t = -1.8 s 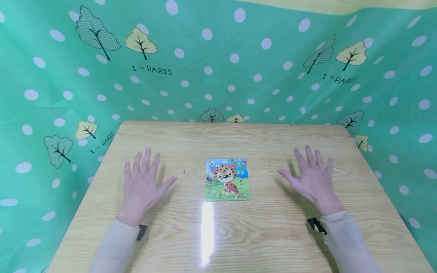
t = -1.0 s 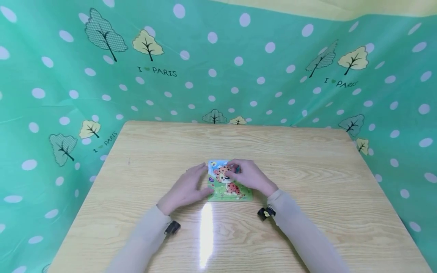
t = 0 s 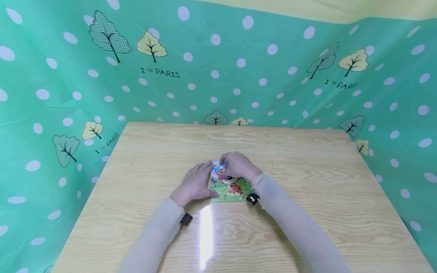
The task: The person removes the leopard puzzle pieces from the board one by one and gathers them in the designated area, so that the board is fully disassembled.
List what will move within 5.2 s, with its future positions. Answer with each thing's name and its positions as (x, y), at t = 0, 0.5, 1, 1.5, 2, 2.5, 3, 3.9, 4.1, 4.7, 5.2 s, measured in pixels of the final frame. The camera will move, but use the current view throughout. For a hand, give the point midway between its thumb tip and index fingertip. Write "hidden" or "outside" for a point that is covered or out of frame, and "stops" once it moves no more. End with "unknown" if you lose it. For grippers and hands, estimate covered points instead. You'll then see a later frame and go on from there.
puzzle piece with sun and leopard ear: (219, 168) (219, 167) (219, 166) (228, 163) (248, 163) (267, 163) (277, 163) (280, 164) stops
right hand: (217, 172) (217, 173) (218, 166) (229, 159) (249, 157) (270, 158) (280, 158) (283, 157) (274, 155) (233, 168) (226, 170)

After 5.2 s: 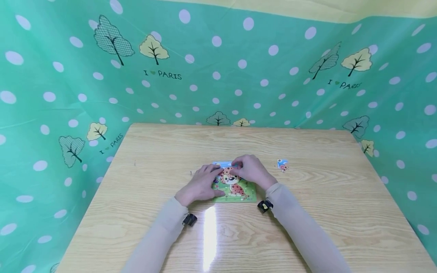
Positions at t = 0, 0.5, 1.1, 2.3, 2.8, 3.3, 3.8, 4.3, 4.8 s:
puzzle piece with leopard forehead: (229, 168) (229, 168) (232, 168) (242, 165) (259, 162) (275, 162) (290, 161) (299, 165) (298, 166)
right hand: (227, 170) (227, 173) (228, 172) (245, 159) (262, 157) (278, 156) (294, 156) (304, 159) (303, 160)

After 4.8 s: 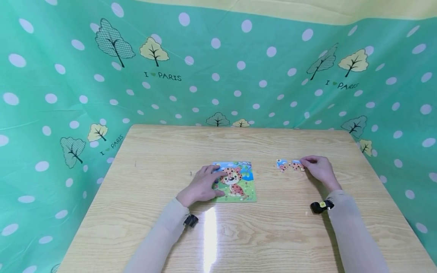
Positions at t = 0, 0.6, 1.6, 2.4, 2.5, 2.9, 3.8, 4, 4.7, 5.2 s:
puzzle piece with blue sky and pond: (245, 171) (245, 171) (245, 171) (245, 171) (245, 171) (246, 169) (251, 167) (255, 167) (270, 166) (280, 165)
right hand: (302, 160) (288, 158) (243, 169) (241, 176) (241, 176) (241, 174) (252, 162) (256, 161) (270, 159) (282, 159)

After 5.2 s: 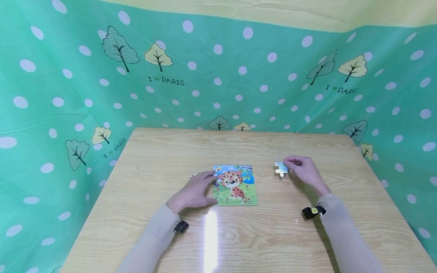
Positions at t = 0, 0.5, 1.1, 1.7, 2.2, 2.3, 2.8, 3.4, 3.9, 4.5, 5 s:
puzzle piece with blue sky and pond: (281, 168) (293, 169) (309, 170) (316, 172) stops
right hand: (283, 162) (296, 162) (313, 162) (322, 166) (307, 160) (299, 161) (247, 174) (225, 183) stops

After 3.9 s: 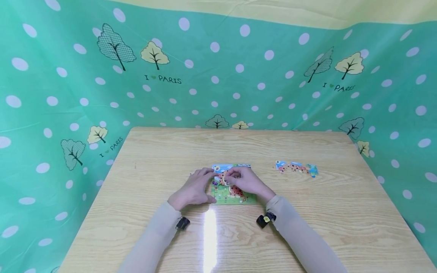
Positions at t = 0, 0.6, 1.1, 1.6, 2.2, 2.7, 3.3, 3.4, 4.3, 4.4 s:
puzzle piece with butterfly and leopard cheek: (219, 181) (220, 181) (221, 181) (233, 179) (254, 176) (268, 176) (278, 175) (280, 176) (283, 179) (284, 179)
right hand: (223, 180) (223, 180) (225, 179) (235, 176) (257, 172) (270, 171) (281, 172) (283, 172) (288, 176) (286, 175)

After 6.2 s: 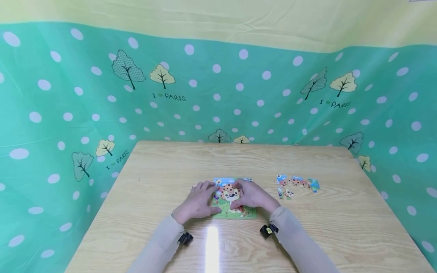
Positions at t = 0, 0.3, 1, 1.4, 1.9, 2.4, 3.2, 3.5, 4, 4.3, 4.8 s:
puzzle piece with leopard face: (233, 196) (233, 196) (233, 195) (232, 195) (236, 195) (249, 191) (265, 191) (274, 191) (286, 190) (293, 190) (299, 193)
right hand: (228, 199) (229, 198) (229, 192) (232, 191) (236, 189) (247, 187) (265, 187) (274, 187) (286, 186) (294, 186) (301, 189)

